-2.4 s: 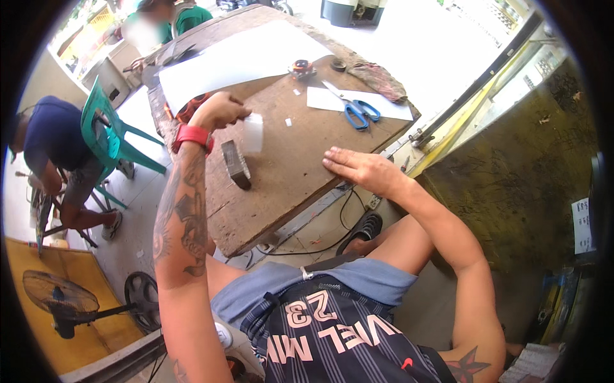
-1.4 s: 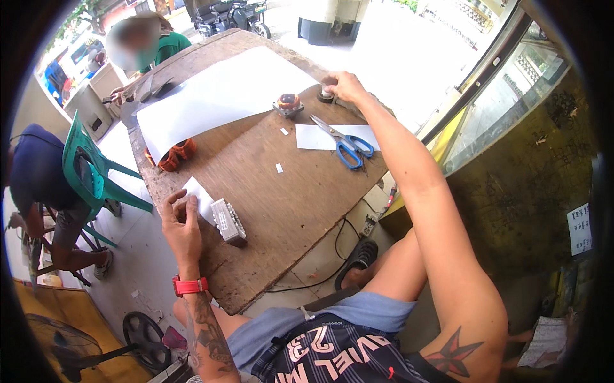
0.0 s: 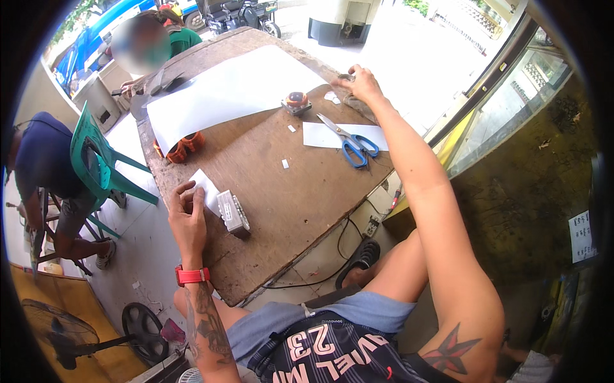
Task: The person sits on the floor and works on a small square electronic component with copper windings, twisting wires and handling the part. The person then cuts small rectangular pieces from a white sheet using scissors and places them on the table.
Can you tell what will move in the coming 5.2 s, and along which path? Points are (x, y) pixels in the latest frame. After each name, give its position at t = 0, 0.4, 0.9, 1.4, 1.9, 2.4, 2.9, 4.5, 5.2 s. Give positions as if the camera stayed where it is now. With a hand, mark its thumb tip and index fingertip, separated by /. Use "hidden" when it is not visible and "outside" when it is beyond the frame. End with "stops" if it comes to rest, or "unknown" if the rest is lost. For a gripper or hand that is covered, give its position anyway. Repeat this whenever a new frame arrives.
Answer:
blue-handled scissors: (348, 141) (348, 141) (348, 141) (348, 141) (348, 141) (348, 141) (348, 141) (347, 143) (308, 281)
small round dark cap: (345, 79) (328, 98) stops
white insulation paper strip: (205, 190) (205, 190) (180, 186) (256, 258) (247, 264) (262, 260) (263, 263) (220, 251) (227, 241)
left hand: (199, 190)/(193, 184) (198, 190)/(193, 184) (176, 194)/(159, 182) (248, 256)/(229, 233) (250, 276)/(236, 266) (259, 268)/(255, 257) (259, 270)/(255, 260) (211, 259)/(208, 247) (216, 248)/(215, 236)
right hand: (327, 87)/(349, 72) (322, 109)/(323, 90) (339, 174)/(347, 173) (257, 257)/(256, 252) (269, 275)/(264, 252) (269, 256)/(264, 248) (267, 260)/(263, 253) (360, 148)/(361, 130) (294, 294)/(296, 271)

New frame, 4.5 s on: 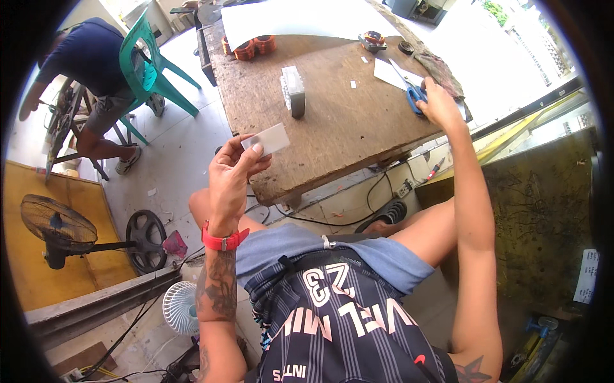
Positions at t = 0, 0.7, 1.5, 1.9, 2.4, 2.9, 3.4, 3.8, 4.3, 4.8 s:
blue-handled scissors: (411, 89) (352, 188) (319, 190) (319, 193) (318, 192) (334, 174) (334, 166) (313, 197) (314, 196) (314, 191)
white insulation paper strip: (267, 141) (279, 129) (290, 138) (292, 142) (293, 150) (301, 179) (294, 163) (290, 144) stops
left hand: (255, 145)/(254, 136) (267, 131)/(268, 123) (281, 142)/(279, 132) (283, 146)/(281, 137) (288, 152)/(284, 144) (301, 185)/(296, 171) (281, 163)/(280, 159) (277, 144)/(276, 141) (280, 145)/(278, 141) (284, 146)/(281, 144)
right hand: (420, 99)/(425, 84) (331, 203)/(337, 183) (298, 205)/(308, 190) (299, 207)/(307, 194) (297, 203)/(307, 195) (311, 183)/(311, 167) (312, 177)/(316, 164) (294, 212)/(304, 196) (295, 207)/(302, 197) (294, 200)/(302, 199)

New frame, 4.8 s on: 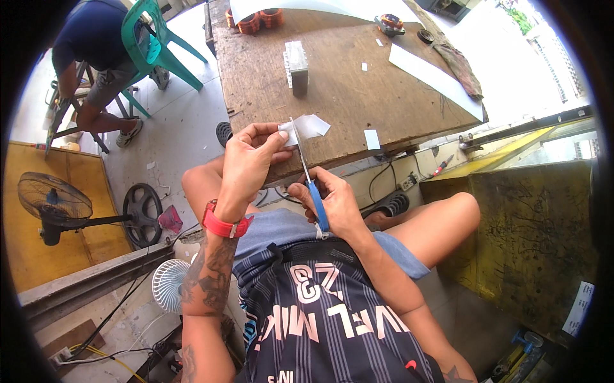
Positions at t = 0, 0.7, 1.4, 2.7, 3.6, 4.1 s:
blue-handled scissors: (310, 183) (411, 92) (415, 92) (415, 92) (415, 92) (410, 90)
white insulation paper strip: (287, 133) (336, 87) (392, 44) stops
small white paper rectangle: (371, 139) (371, 139) (333, 116) (375, 110) stops
small white paper rectangle: (304, 126) (304, 126) (304, 126) (311, 161) (304, 120) (300, 77)
left hand: (283, 131)/(280, 128) (380, 37)/(379, 32) (282, 148)/(294, 116) (303, 167)/(298, 148) (294, 125)/(289, 115) (292, 80)/(285, 77)
right hand: (288, 190)/(297, 189) (416, 99)/(418, 85) (334, 162)/(338, 114) (321, 156)/(321, 155) (365, 123)/(379, 108) (415, 99)/(424, 90)

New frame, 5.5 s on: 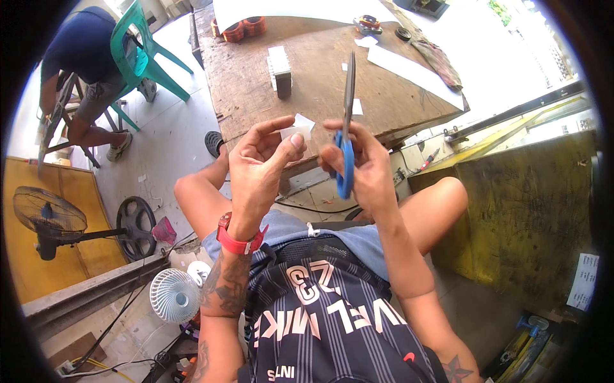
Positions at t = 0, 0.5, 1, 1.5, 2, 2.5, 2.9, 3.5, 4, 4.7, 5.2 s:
blue-handled scissors: (345, 142) (325, 189) (326, 189) (327, 189) (375, 155) (376, 156) (351, 176) (330, 200) (333, 202) (341, 158) (330, 206)
small white paper rectangle: (295, 134) (299, 128) (299, 130) (303, 137) (285, 85) (282, 81) (282, 123) (295, 147) (298, 151) (305, 159) (293, 162)
left hand: (297, 137)/(291, 122) (296, 128)/(293, 119) (300, 131)/(296, 122) (305, 137)/(302, 131) (288, 86)/(262, 80) (286, 82)/(263, 76) (283, 121)/(282, 113) (296, 147)/(297, 137) (300, 151)/(300, 143) (296, 162)/(290, 149) (288, 155)/(288, 150)
right hand: (319, 156)/(323, 134) (301, 205)/(313, 187) (302, 200)/(314, 186) (303, 198)/(313, 188) (350, 158)/(358, 155) (353, 157)/(359, 156) (329, 186)/(336, 174) (309, 217)/(321, 199) (314, 217)/(324, 200) (314, 164)/(320, 146) (311, 226)/(323, 203)

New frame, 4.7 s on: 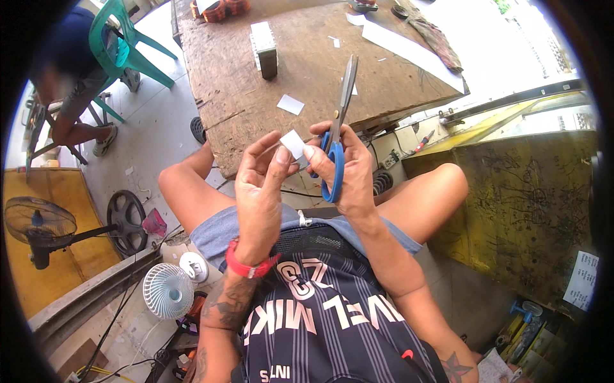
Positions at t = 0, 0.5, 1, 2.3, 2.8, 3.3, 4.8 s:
blue-handled scissors: (335, 144) (323, 196) (324, 197) (320, 199) (324, 185) (320, 148) (401, 63)
small white paper rectangle: (294, 145) (281, 149) (284, 152) (274, 146) (281, 155) (282, 143) (277, 154)
left hand: (283, 149)/(277, 134) (274, 141)/(275, 135) (280, 144)/(280, 141) (259, 146)/(257, 144) (269, 154)/(267, 150) (270, 149)/(265, 135) (269, 154)/(258, 124)
right hand: (304, 150)/(310, 130) (302, 218)/(315, 191) (301, 212)/(312, 192) (299, 218)/(311, 197) (299, 197)/(305, 178) (291, 156)/(297, 135) (317, 144)/(311, 127)

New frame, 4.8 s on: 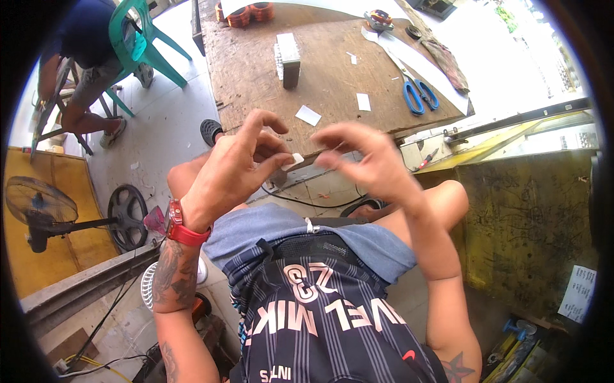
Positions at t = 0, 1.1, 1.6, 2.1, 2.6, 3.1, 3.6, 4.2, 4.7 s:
square metal stator core: (287, 60) (287, 60) (287, 60) (287, 60) (287, 60) (292, 59) (279, 75) (286, 73) (286, 73)
small white paper rectangle: (308, 115) (308, 115) (308, 115) (308, 115) (308, 115) (308, 115) (308, 115) (308, 115) (292, 144)
small white paper rectangle: (293, 161) (302, 152) (298, 159) (275, 151) (274, 147) (242, 101) hidden hidden hidden
left hand: (286, 160)/(277, 131) (291, 161)/(292, 147) (292, 166)/(294, 152) (270, 156)/(268, 140) (268, 157)/(265, 139) (236, 105)/(233, 95) (263, 82)/(265, 73) (253, 93)/(248, 72) (282, 149)/(280, 134)
right hand: (332, 155)/(326, 139) (311, 158)/(312, 142) (309, 170)/(304, 153) (286, 165)/(281, 145) (286, 150)/(288, 143) (277, 97)/(287, 32) (329, 122)/(337, 84) (313, 122)/(321, 106) (327, 136)/(336, 117)

